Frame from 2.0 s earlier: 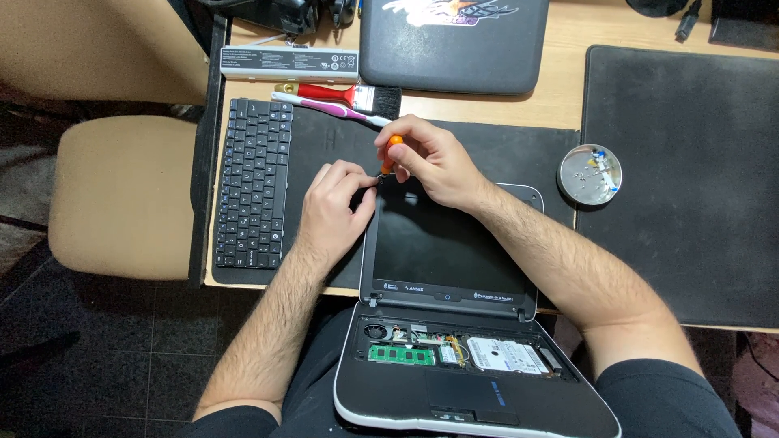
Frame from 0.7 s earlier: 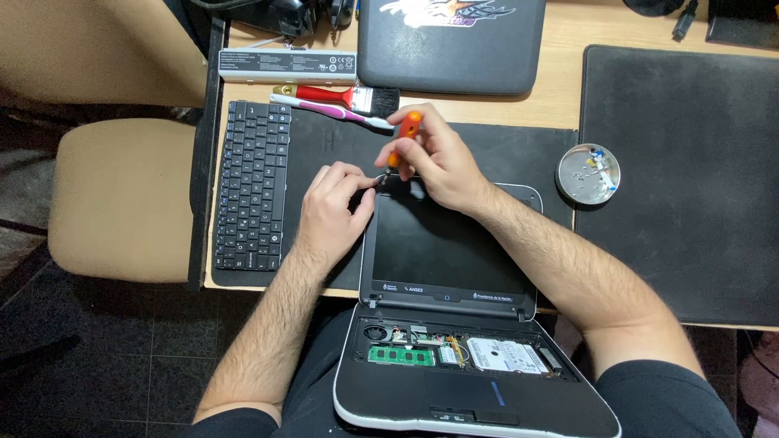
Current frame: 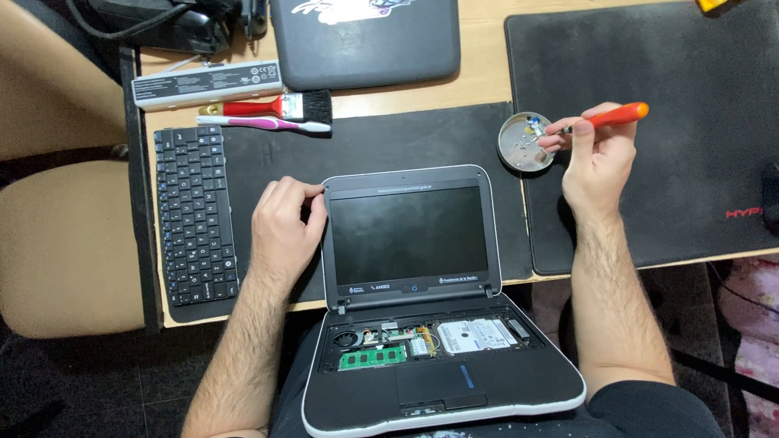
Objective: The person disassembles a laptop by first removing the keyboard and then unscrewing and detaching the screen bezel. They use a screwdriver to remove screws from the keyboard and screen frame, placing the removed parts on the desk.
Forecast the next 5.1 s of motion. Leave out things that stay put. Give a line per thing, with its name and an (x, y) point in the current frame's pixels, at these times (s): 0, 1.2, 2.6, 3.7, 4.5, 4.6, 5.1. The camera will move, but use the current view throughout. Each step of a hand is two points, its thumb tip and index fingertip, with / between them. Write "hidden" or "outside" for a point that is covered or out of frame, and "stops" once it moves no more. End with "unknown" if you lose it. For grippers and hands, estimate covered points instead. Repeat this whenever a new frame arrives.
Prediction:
orange-handled screwdriver: (599, 120) (514, 263) (513, 280) (514, 282) (510, 274) (508, 267) (537, 226)
left hand: (316, 195)/(316, 196) (319, 231)/(321, 223) stops
right hand: (587, 117)/(589, 116) (494, 275)/(514, 238) (530, 303)/(518, 271) (521, 309)/(512, 273) (500, 291)/(493, 273) (506, 277)/(491, 261) (568, 219)/(552, 204)

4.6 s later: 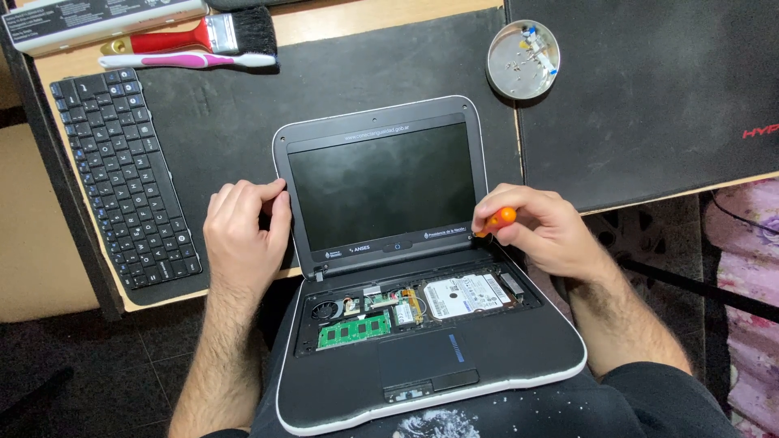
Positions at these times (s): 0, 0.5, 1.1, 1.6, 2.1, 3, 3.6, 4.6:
orange-handled screwdriver: (497, 221) (531, 169) (601, 84) (480, 137) (311, 242) (306, 266) (303, 284) (292, 285)
right hand: (495, 234)/(478, 215) (567, 160)/(548, 141) (591, 74)/(591, 72) (450, 152)/(452, 148) (315, 256)/(291, 228) (312, 288)/(286, 283) (305, 303)/(291, 280) (290, 277)/(280, 301)

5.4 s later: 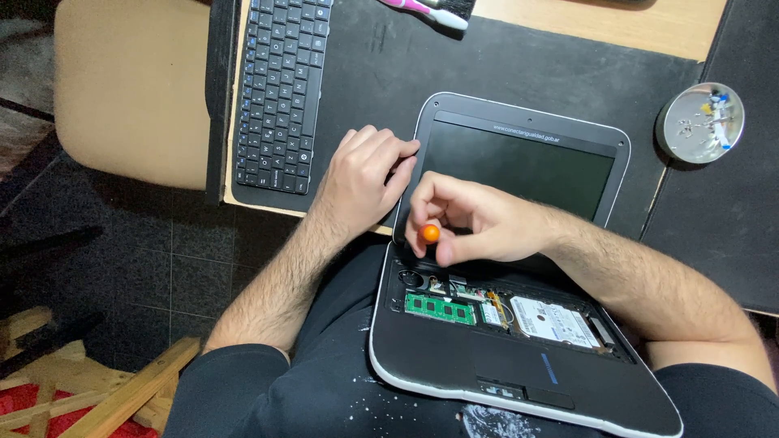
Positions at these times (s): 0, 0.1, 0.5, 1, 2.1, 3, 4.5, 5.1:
orange-handled screwdriver: (428, 235) (426, 237) (419, 234) (413, 225) (733, 167) (778, 118) (721, 119) (694, 121)
round metal screw tin: (701, 123) (701, 123) (701, 123) (701, 123) (701, 123) (718, 120) (753, 130) (753, 130)
left hand: (410, 156)/(412, 153) (410, 155)/(412, 154) (410, 155)/(412, 154) (410, 155)/(411, 154) (410, 152)/(410, 152) (574, 136)/(590, 119) (572, 135)/(601, 120) (573, 134)/(598, 120)
right hand: (432, 260)/(412, 229) (426, 251)/(408, 238) (422, 242)/(400, 241) (426, 231)/(390, 210) (677, 158)/(693, 157) (681, 137)/(770, 96) (678, 120)/outside (658, 125)/(723, 78)

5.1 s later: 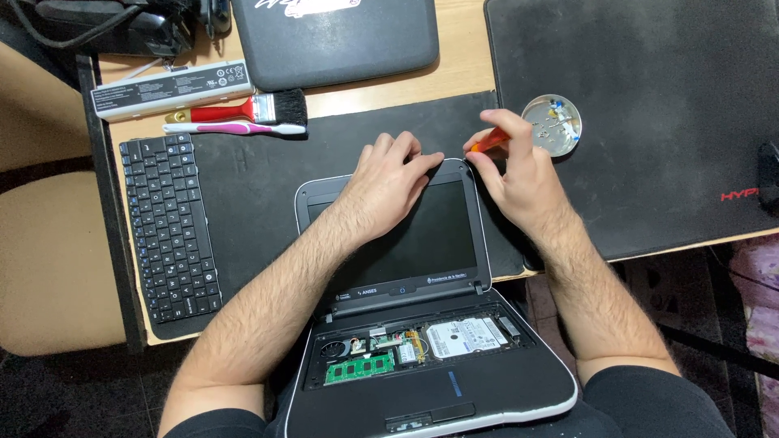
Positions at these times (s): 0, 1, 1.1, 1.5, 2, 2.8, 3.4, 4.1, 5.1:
orange-handled screwdriver: (489, 142) (495, 123) (497, 123) (490, 126) (437, 122) (289, 140) (284, 148) (274, 147) (363, 128)
left hand: (423, 178)/(436, 161) (421, 179)/(432, 156) (418, 181)/(429, 155) (341, 194)/(344, 174) (325, 188)/(327, 176) (286, 199)/(283, 188) (287, 199)/(281, 194) (288, 200)/(280, 197) (315, 204)/(306, 182)
right hand: (472, 153)/(487, 111) (471, 145)/(503, 76) (473, 143)/(509, 76) (467, 157)/(502, 79) (422, 151)/(437, 79) (289, 175)/(260, 104) (291, 182)/(256, 123) (285, 183)/(237, 123) (353, 163)/(347, 95)

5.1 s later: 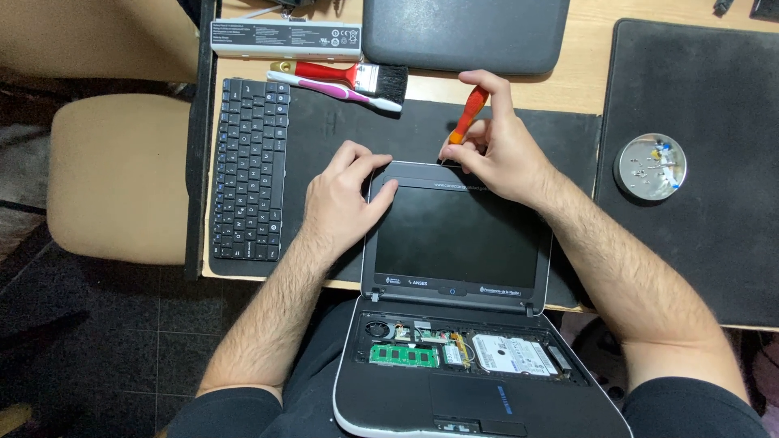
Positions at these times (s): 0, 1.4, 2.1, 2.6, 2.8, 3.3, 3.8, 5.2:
orange-handled screwdriver: (465, 120) (450, 146) (468, 123) (446, 141) (452, 126) (531, 119) (532, 130) (535, 122)
left hand: (392, 183)/(388, 160) (395, 185)/(394, 160) (399, 185)/(394, 161) (396, 185)/(394, 161) (399, 186)/(394, 161) (399, 185)/(395, 164) (399, 186)/(394, 163) (419, 184)/(411, 164)
right hand: (443, 152)/(461, 83) (446, 163)/(448, 125) (444, 152)/(469, 94) (437, 162)/(444, 121) (436, 156)/(448, 99) (504, 148)/(533, 80) (506, 161)/(532, 96) (546, 152)/(538, 93)

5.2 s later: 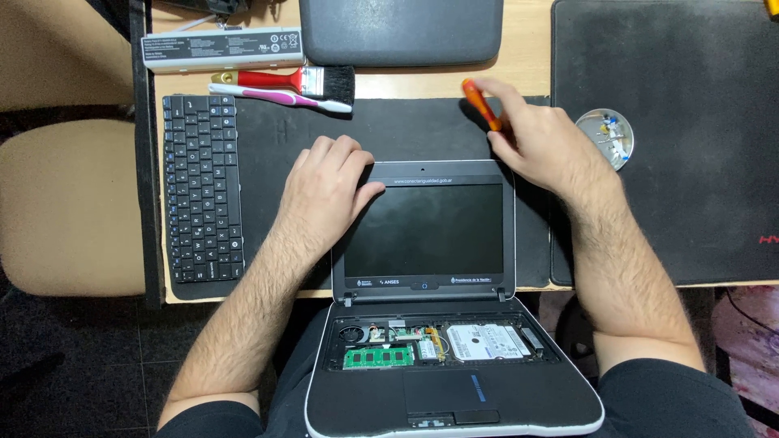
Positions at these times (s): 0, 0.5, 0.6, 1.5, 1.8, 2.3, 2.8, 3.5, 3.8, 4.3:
left hand: (378, 182)/(368, 164) (386, 186)/(366, 163) (387, 186)/(366, 164) (407, 194)/(365, 164) (401, 194)/(359, 166) (388, 195)/(344, 174) (387, 193)/(339, 173) (347, 218)/(335, 221) (345, 230)/(333, 233) (351, 254)/(334, 251)
right hand: (498, 137)/(484, 80) (463, 192)/(470, 164) (468, 186)/(473, 163) (445, 192)/(495, 169) (462, 184)/(507, 167) (488, 194)/(516, 187) (498, 216)/(521, 205) (503, 233)/(526, 221) (500, 246)/(525, 227) (503, 272)/(522, 249)

